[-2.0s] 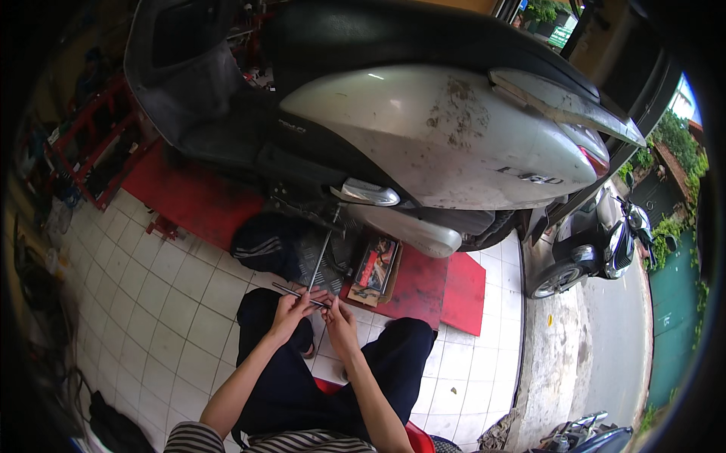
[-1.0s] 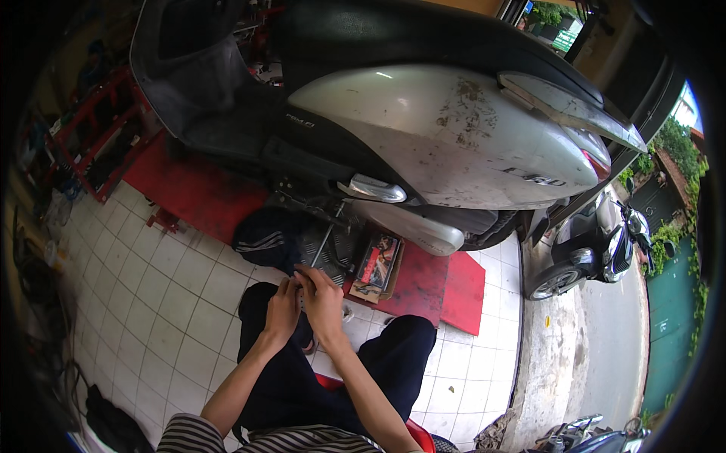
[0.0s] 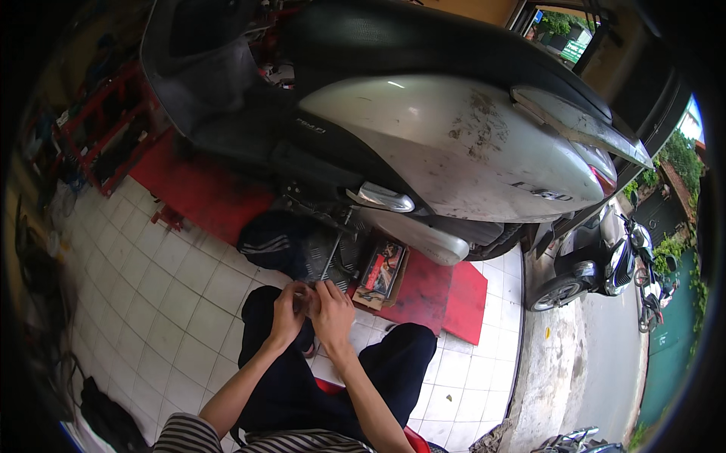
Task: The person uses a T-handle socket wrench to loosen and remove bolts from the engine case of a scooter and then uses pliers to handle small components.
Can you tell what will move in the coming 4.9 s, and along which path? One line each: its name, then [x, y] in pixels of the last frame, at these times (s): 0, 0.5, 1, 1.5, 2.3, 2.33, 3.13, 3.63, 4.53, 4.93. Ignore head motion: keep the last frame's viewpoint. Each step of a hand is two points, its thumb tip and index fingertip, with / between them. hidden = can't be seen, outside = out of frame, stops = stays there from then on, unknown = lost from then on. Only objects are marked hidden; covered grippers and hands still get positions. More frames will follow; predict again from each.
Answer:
metal T-handle socket wrench: [329, 262] [314, 265] [318, 267] [320, 268] [321, 265] [321, 265] [327, 270] [326, 266] [325, 267] [324, 261]
left hand: [308, 296]/[304, 294] [300, 288]/[306, 290] [304, 292]/[310, 293] [306, 294]/[312, 294] [309, 294]/[298, 281] [310, 295]/[302, 283] [319, 295]/[318, 300] [317, 302]/[306, 294] [316, 293]/[314, 310] [306, 296]/[305, 289]
right hand: [314, 290]/[317, 289] [338, 310]/[346, 304] outside outside/[325, 452] [329, 293]/[334, 298] [328, 292]/[333, 296] [345, 299]/[333, 300] [320, 284]/[325, 288] [327, 292]/[330, 294] [302, 282]/[305, 277]

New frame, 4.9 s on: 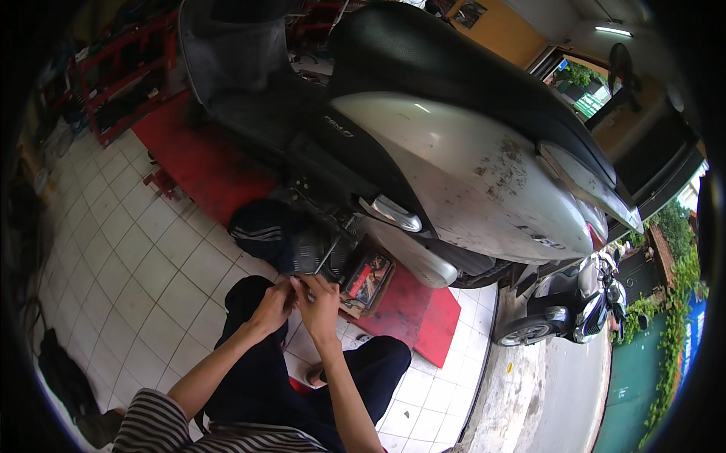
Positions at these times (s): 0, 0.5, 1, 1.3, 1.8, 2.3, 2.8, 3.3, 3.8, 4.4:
metal T-handle socket wrench: [322, 263] [319, 273] [321, 262] [310, 267] [321, 273] [322, 273] [324, 275] [326, 267] [324, 279] [328, 276]
left hand: [296, 294]/[296, 287] [299, 289]/[306, 304] [301, 299]/[297, 297] [297, 290]/[293, 301] [310, 302]/[298, 305] [311, 299]/[309, 300] [315, 301]/[307, 315] [304, 300]/[304, 292] [318, 300]/[310, 298] [315, 302]/[304, 282]
right hand: [298, 280]/[302, 275] [321, 308]/[322, 302] [295, 281]/[296, 273] [324, 300]/[329, 297] [328, 296]/[332, 296] [334, 303]/[343, 297] [341, 306]/[332, 307] [329, 295]/[329, 296] [332, 313]/[329, 309] [345, 306]/[343, 305]

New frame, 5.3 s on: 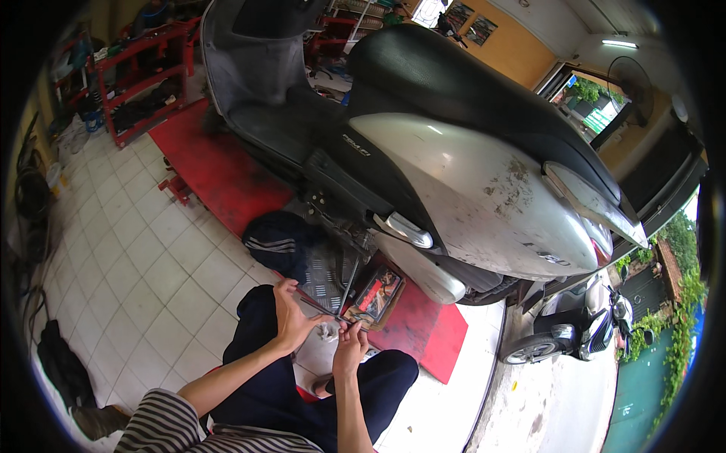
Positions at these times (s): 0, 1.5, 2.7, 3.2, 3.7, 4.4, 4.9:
metal T-handle socket wrench: [347, 290] [339, 289] [343, 293] [345, 290] [335, 285] [326, 289] [311, 288]
left hand: [327, 307]/[313, 290] [324, 320]/[329, 311] [331, 312]/[320, 285] [324, 321]/[335, 309] [318, 313]/[320, 308] [311, 315]/[309, 313] [311, 313]/[310, 313]
right hand: [360, 324]/[351, 320] [359, 321]/[352, 319] [345, 326]/[340, 319] [358, 322]/[355, 318] [354, 301]/[353, 298] [371, 243]/[366, 237] [359, 260]/[354, 261]

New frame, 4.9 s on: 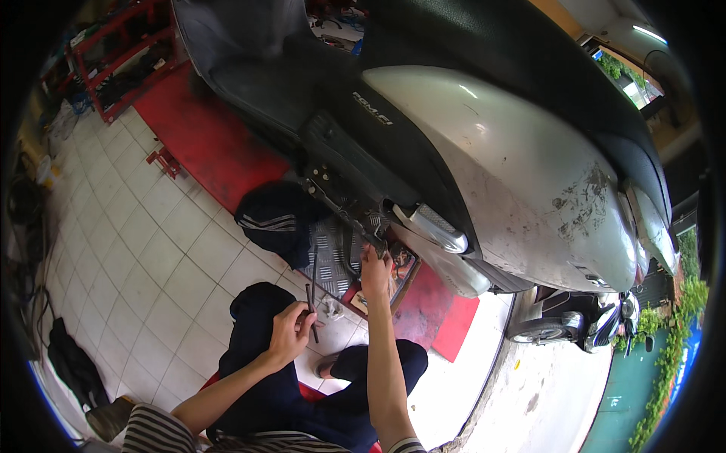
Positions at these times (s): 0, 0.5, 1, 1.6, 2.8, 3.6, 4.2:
metal T-handle socket wrench: [313, 283] [323, 290] [358, 304] [371, 338] [413, 308] [422, 316] [437, 324]
left hand: [314, 313]/[312, 313] [318, 317]/[316, 318] [331, 345]/[338, 340] [328, 374]/[350, 371] [368, 336]/[372, 326] [365, 343]/[368, 336] [396, 348]/[395, 341]
right hand: [371, 243]/[366, 243] [373, 305]/[369, 305] [346, 350]/[351, 322] [356, 365]/[365, 352] [412, 322]/[405, 306] [413, 339]/[410, 319] [437, 339]/[432, 320]

